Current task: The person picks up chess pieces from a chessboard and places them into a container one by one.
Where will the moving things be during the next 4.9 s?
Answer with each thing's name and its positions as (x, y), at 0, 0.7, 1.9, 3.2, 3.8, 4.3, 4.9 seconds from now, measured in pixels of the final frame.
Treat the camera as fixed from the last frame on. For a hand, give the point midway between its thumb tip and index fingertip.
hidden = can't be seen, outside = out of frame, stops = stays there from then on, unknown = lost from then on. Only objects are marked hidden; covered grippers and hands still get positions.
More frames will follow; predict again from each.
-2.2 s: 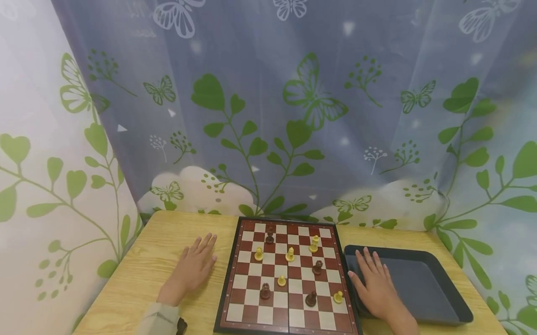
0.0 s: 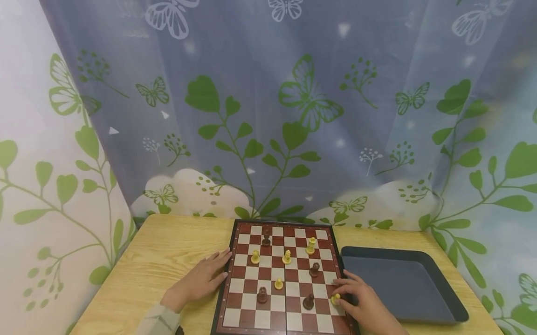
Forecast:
small yellow chess pawn: (335, 299) (335, 299) (329, 289) (372, 280) (381, 271) (391, 270) (395, 260)
right hand: (329, 293) (328, 291) (322, 281) (365, 271) (371, 264) (381, 262) (385, 253)

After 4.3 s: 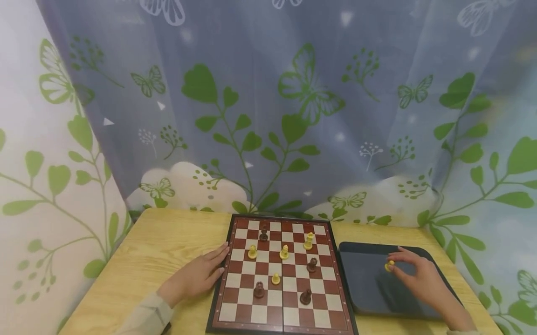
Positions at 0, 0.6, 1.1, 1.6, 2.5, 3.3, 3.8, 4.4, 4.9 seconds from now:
small yellow chess pawn: (389, 266) (393, 256) (392, 259) (394, 264) (378, 254) stops
dark brown chess rook: (312, 265) (312, 265) (312, 265) (312, 265) (312, 265) (312, 265) (312, 264) (313, 261) (333, 268)
right hand: (379, 258) (383, 249) (383, 253) (384, 260) (361, 251) (312, 256) (308, 257) (310, 255) (330, 261)

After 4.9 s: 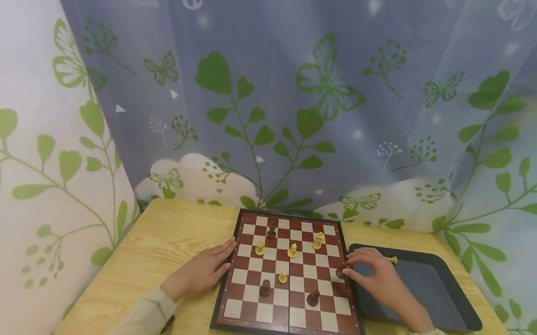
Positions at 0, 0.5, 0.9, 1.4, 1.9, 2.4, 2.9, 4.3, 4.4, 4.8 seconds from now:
dark brown chess rook: (342, 271) (370, 269) (380, 272) (392, 277) (398, 288) (401, 291) (400, 291) (402, 303) stops
right hand: (340, 263) (366, 262) (376, 263) (386, 265) (394, 276) (398, 276) (398, 277) (398, 281) (398, 280) (380, 276)

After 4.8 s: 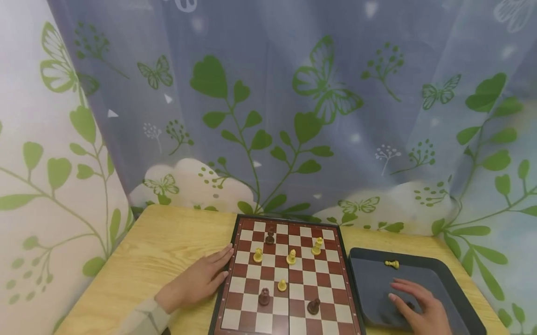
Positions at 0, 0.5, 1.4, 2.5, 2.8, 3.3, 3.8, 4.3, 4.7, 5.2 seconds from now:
dark brown chess bishop: (314, 306) (314, 306) (314, 306) (344, 291) (364, 287) (381, 284) stops
right hand: (381, 281) (318, 289) (309, 297) (340, 281) (356, 278) (374, 277) (380, 273) (378, 276) stops

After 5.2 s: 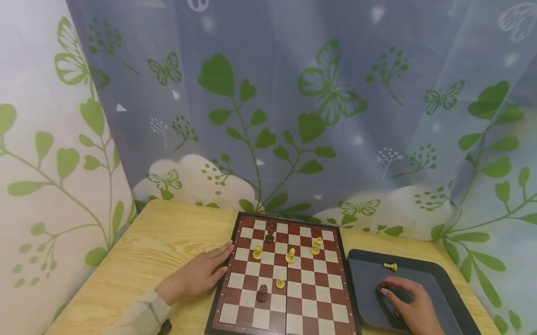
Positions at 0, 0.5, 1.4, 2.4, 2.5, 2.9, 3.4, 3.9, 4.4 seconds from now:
right hand: (374, 279) (373, 278) (338, 260) (315, 237) stops

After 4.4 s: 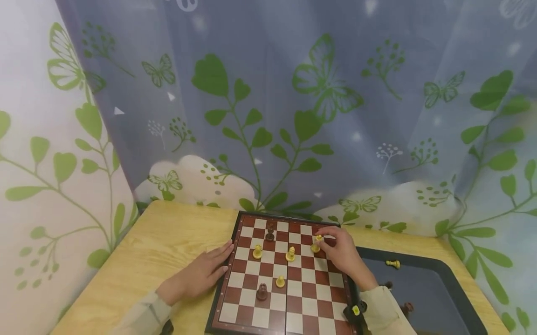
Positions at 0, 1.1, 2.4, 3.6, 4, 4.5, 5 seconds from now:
tall yellow chess queen: (316, 244) (343, 245) (378, 260) (404, 280) (409, 284) stops
right hand: (314, 235) (341, 235) (373, 247) (397, 268) (403, 270) stops

